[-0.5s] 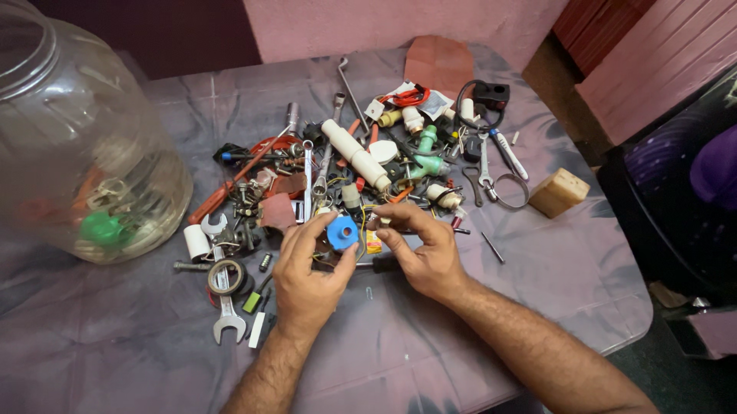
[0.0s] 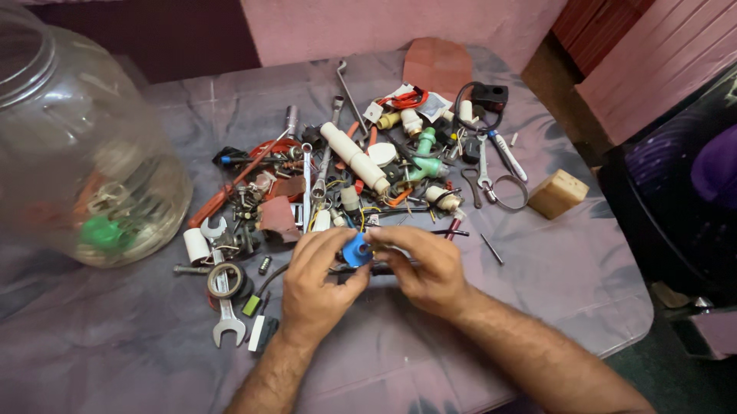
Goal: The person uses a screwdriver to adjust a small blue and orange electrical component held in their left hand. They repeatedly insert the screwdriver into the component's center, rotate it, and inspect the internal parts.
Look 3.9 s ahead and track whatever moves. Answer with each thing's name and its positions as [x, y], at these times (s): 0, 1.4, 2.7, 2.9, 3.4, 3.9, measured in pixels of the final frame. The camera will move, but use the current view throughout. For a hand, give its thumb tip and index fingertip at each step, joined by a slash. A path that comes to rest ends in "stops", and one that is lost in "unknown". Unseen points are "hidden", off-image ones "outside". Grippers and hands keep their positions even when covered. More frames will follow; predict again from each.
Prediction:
blue plastic component with orange center: [356, 250] [441, 220] [190, 164] [190, 164] [190, 164] hidden
small metal bolt-like rod: [366, 245] [508, 231] [399, 241] [397, 240] [379, 247] [368, 252]
left hand: [363, 264]/[349, 233] [453, 227]/[450, 199] [396, 249]/[398, 228] [393, 255]/[388, 230] [377, 258]/[369, 239] [363, 261]/[353, 234]
right hand: [384, 253]/[380, 232] [511, 239]/[525, 224] [410, 251]/[413, 240] [408, 251]/[408, 241] [396, 239]/[398, 245] [381, 253]/[384, 247]

